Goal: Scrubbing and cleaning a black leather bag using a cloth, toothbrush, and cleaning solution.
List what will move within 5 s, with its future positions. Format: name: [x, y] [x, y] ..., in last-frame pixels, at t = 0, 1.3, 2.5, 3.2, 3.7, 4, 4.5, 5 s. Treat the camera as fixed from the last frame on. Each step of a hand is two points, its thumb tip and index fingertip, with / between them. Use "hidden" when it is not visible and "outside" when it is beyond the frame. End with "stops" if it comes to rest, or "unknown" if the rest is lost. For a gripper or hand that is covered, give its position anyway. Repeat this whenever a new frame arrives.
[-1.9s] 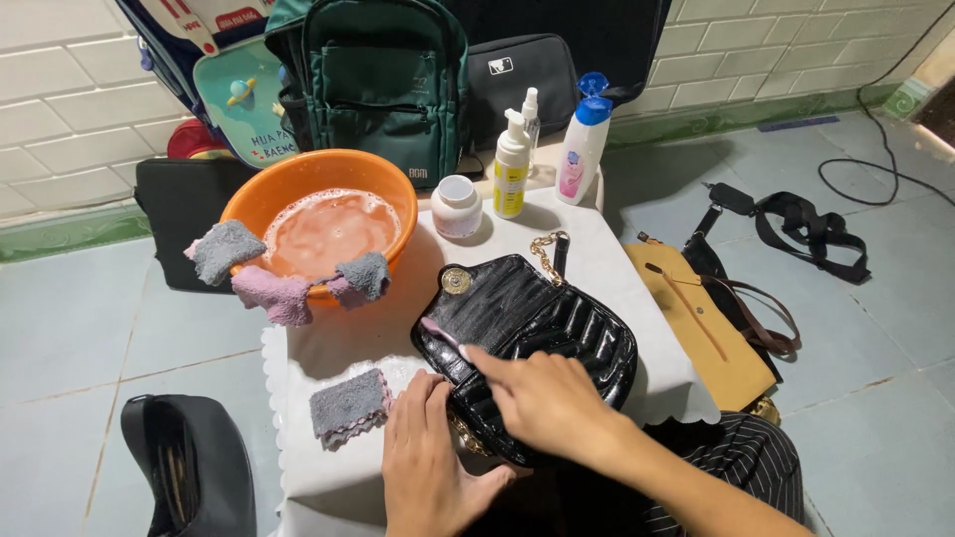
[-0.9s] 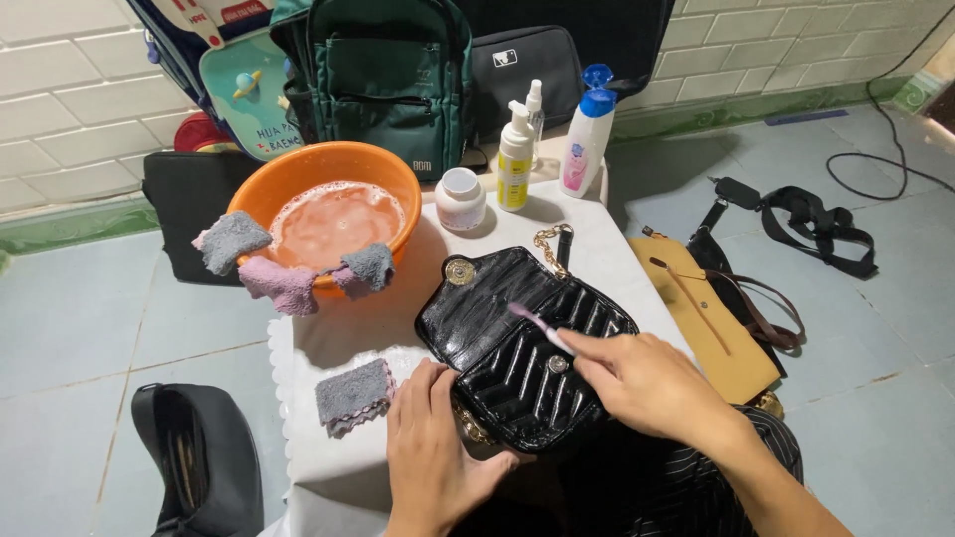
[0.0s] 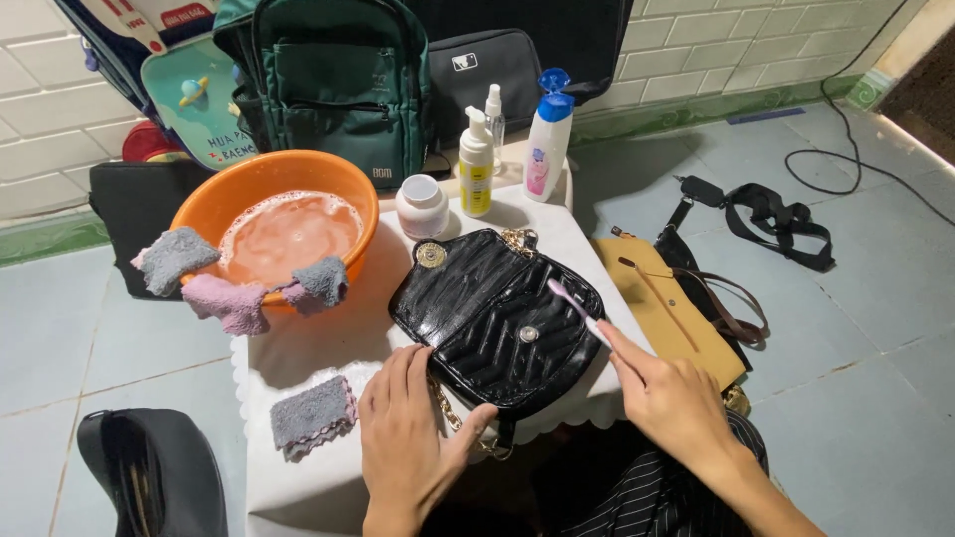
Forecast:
pink and white toothbrush: [592, 325] [499, 377] [544, 353] [550, 326] [508, 378] [514, 361] [533, 389] [551, 418]
right hand: [608, 375]/[585, 338] [542, 404]/[521, 378] [573, 374]/[568, 363] [565, 367]/[558, 354] [541, 399]/[533, 391] [543, 391]/[532, 380] [564, 414]/[553, 405] [590, 439]/[574, 427]

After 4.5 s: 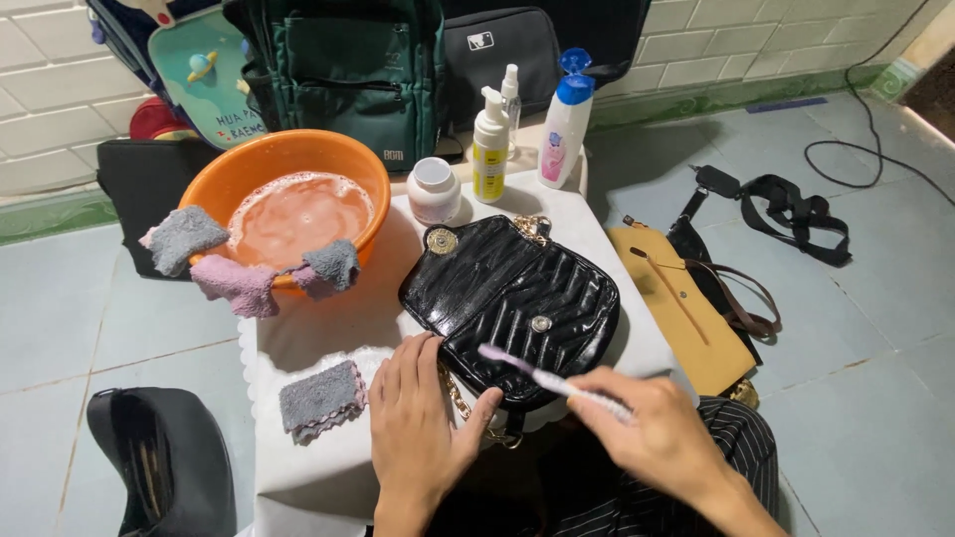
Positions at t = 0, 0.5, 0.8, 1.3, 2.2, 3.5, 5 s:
pink and white toothbrush: [551, 382] [568, 412] [593, 404] [610, 396] [642, 369] [639, 336] [589, 372]
left hand: [498, 392]/[438, 340] [502, 395]/[441, 344] [505, 392]/[443, 343] [506, 390]/[443, 341] [503, 394]/[441, 344] [501, 394]/[439, 345] [276, 388]/[367, 312]
right hand: [582, 409]/[571, 399] [608, 436]/[592, 422] [631, 425]/[612, 404] [654, 415]/[634, 382] [662, 421]/[646, 379] [663, 390]/[647, 350] [630, 410]/[612, 363]

